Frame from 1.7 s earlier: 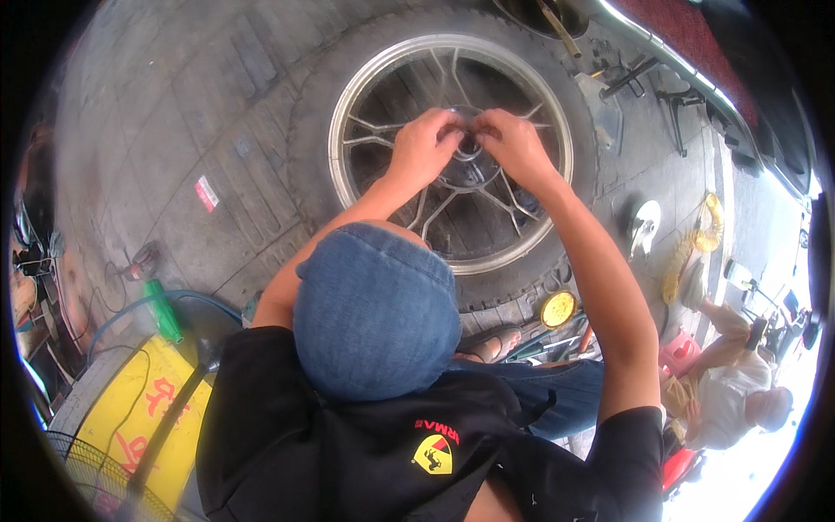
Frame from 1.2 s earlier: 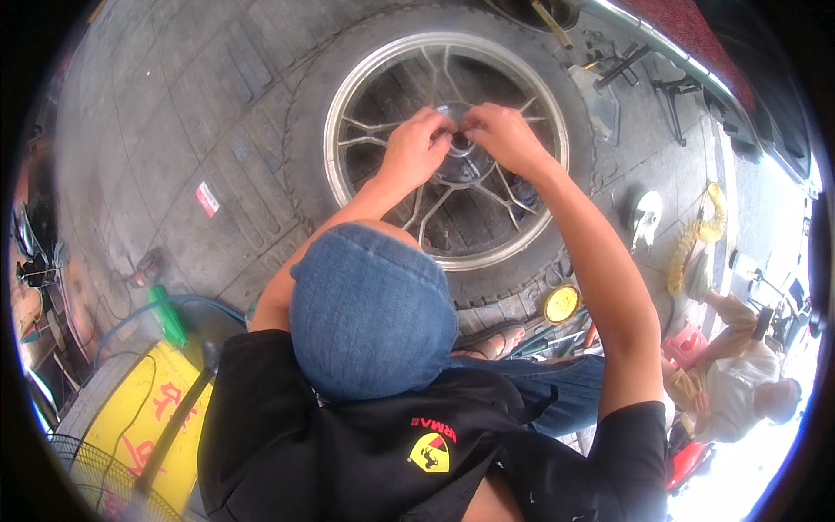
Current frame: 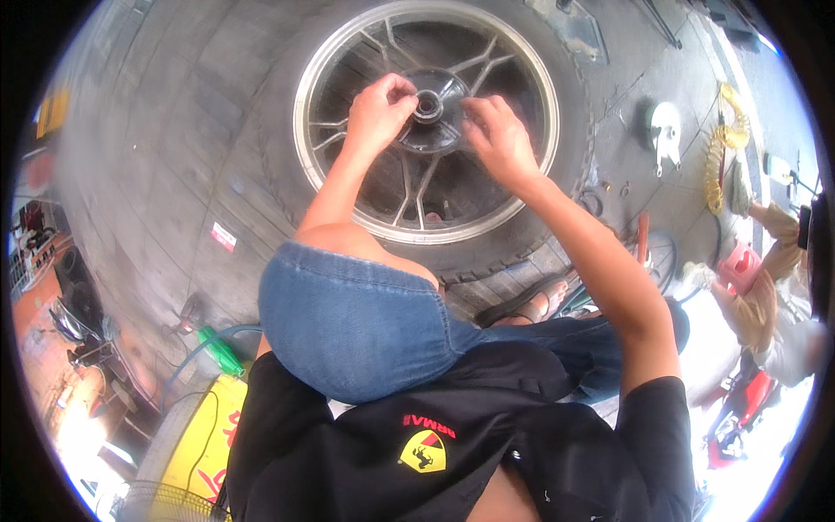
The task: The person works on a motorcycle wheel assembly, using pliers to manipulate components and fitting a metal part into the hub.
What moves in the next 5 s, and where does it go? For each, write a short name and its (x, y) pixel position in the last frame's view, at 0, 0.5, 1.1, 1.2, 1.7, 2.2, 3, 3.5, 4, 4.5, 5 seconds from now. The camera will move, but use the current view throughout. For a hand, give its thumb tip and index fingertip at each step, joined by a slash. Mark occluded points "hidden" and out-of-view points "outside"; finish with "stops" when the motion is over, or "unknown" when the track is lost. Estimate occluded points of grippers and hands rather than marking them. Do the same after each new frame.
motorcycle wheel with tire: (425, 120) (425, 120) (425, 120) (425, 120) (425, 120) (425, 120) (425, 120) (420, 108) (431, 106) (459, 110) (577, 79)
left hand: (414, 101)/(410, 93) (418, 97)/(410, 86) (417, 101)/(413, 88) (420, 114)/(419, 103) (419, 107)/(421, 100) (415, 108)/(417, 102) (237, 153)/(235, 151) (232, 137)/(246, 135) (195, 73)/(204, 76) (147, 70)/(146, 54) unknown
right hand: (469, 126)/(465, 105) (472, 150)/(472, 127) (473, 157)/(473, 129) (474, 159)/(471, 133) (473, 157)/(471, 132) (471, 157)/(469, 132) (582, 117)/(597, 98) (552, 142)/(580, 136) (548, 177)/(555, 173) (551, 190)/(549, 187) (555, 184)/(561, 178)

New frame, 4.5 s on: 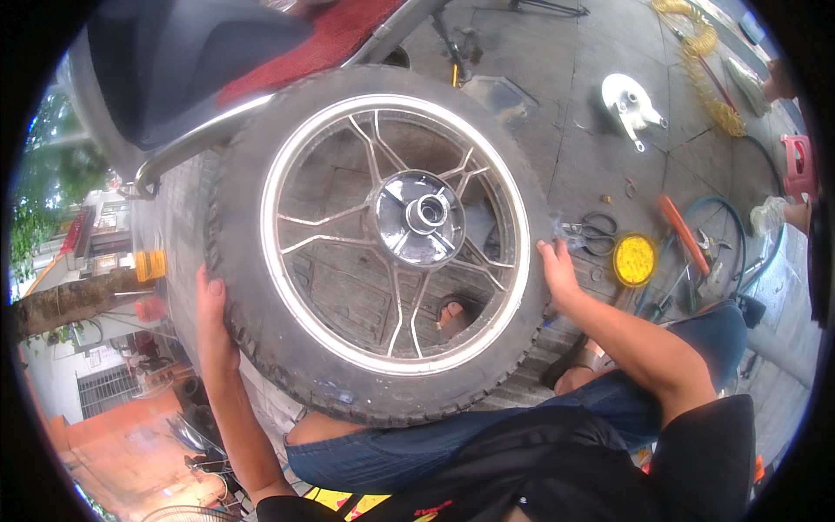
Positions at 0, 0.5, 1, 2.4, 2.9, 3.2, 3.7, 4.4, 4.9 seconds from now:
motorcycle wheel with tire: (399, 231) (435, 164) (451, 146) (442, 151) (444, 149) (438, 149) (432, 155) (419, 156) (422, 156)
left hand: (212, 279)/(211, 263) (212, 102)/(224, 77) (196, 130)/(199, 72) (197, 81)/(203, 56) (207, 88)/(205, 57) (206, 83)/(205, 57) (194, 87)/(202, 60) (186, 160)/(193, 93) (177, 168)/(177, 94)
right hand: (541, 242)/(554, 236) (537, 236)/(550, 225) (515, 166)/(515, 168) (523, 158)/(518, 144) (513, 180)/(498, 156) (504, 177)/(492, 154) (533, 142)/(528, 136) (515, 184)/(503, 167) (490, 199)/(482, 180)

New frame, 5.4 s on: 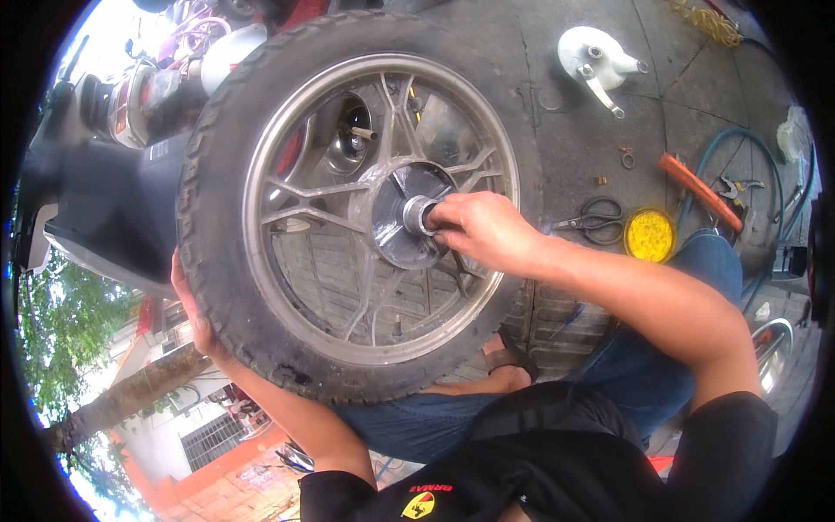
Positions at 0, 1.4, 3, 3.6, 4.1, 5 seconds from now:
motorcycle wheel with tire: (384, 211) (380, 180) stops
small blue-handled screwdriver: (573, 315) (573, 315) (419, 222) (425, 217) (417, 225) (423, 220)
left hand: (198, 317)/(181, 250) (327, 217)/(315, 201) (387, 216)/(371, 189) (387, 224)/(366, 195) stops
right hand: (442, 239)/(437, 224) (492, 245)/(493, 236) (428, 234)/(410, 209) (430, 227)/(420, 206) (435, 236)/(417, 217) (435, 226)/(421, 212)

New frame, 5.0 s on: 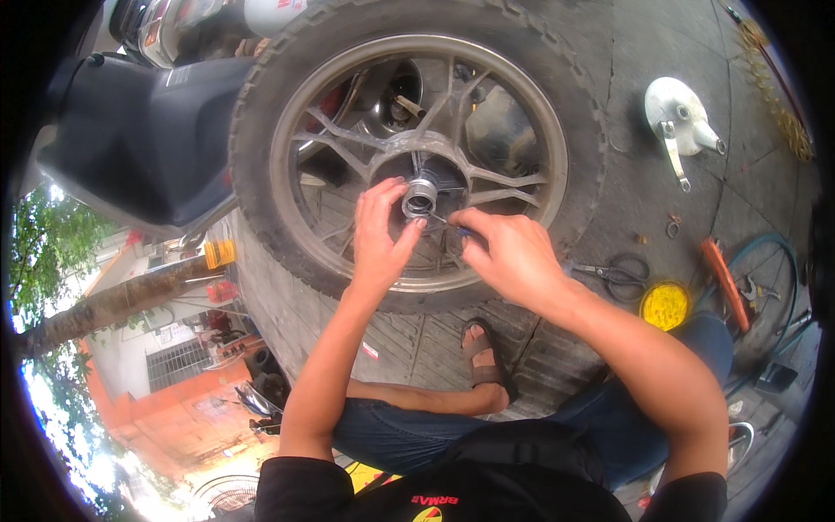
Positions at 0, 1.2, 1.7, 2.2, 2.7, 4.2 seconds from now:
small blue-handled screwdriver: (459, 230) (440, 231) (434, 237) (431, 251) (428, 252) (438, 259)
left hand: (417, 223)/(404, 190) (431, 214)/(428, 202) (431, 210)/(431, 195) (420, 245)/(417, 234) (421, 242)/(419, 231) (468, 240)/(439, 191)

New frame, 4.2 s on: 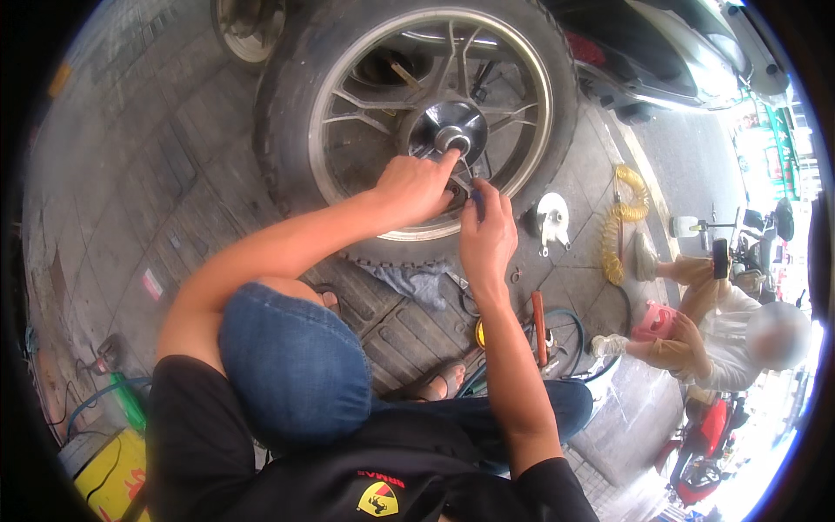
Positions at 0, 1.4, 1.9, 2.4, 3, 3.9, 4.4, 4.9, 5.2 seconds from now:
small blue-handled screwdriver: (475, 192) (453, 177) (428, 180) (440, 161) (437, 162) (446, 164) (471, 167) (482, 156) (489, 150)
left hand: (443, 197)/(449, 151) (391, 189)/(404, 173) (404, 151)/(404, 139) (404, 137)/(413, 114) (402, 136)/(409, 111) (411, 148)/(432, 140) (433, 147)/(439, 145) (443, 148)/(449, 146) (445, 144)/(454, 146)
right hand: (472, 202)/(478, 181) (459, 190)/(452, 173) (442, 187)/(427, 177) (445, 173)/(440, 172) (441, 175)/(437, 177) (453, 176)/(446, 174) (475, 176)/(474, 173) (488, 160)/(481, 154) (494, 158)/(487, 145)

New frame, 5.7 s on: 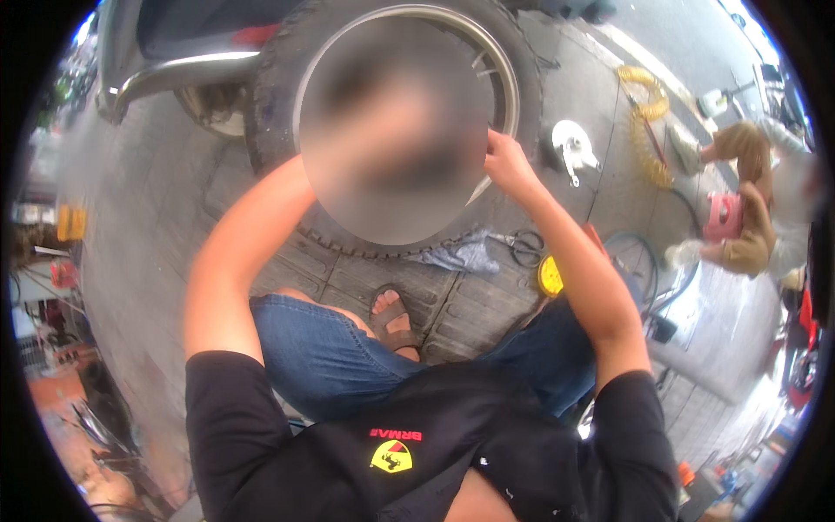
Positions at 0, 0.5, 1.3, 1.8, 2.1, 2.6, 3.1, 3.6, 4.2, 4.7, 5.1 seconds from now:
small blue-handled screwdriver: (464, 135) (471, 156) (489, 150) hidden hidden hidden hidden hidden hidden hidden hidden
small black metal part with a hole: hidden (450, 132) (456, 134) (451, 148) (449, 157) (407, 124) (468, 236) (370, 154) (361, 176) (432, 143) hidden
left hand: (414, 131)/(422, 128) (439, 119)/(439, 126) (450, 120)/(453, 124) (455, 170)/(455, 164) (452, 148)/(453, 142) (406, 117)/(407, 104) (460, 235)/(466, 211) (364, 168)/(357, 136) (360, 181)/(349, 130) (407, 124)/(408, 112) (388, 77)/(391, 76)
right hand: (465, 153)/(462, 141) (476, 191)/(467, 185) (497, 145)/(494, 156) (530, 145)/(525, 144) (553, 235)/(553, 235) (532, 208)/(531, 206) (431, 148)/(432, 132) (428, 147)/(427, 132) (546, 140)/(543, 140) (447, 166)/(446, 158) (447, 116)/(455, 109)

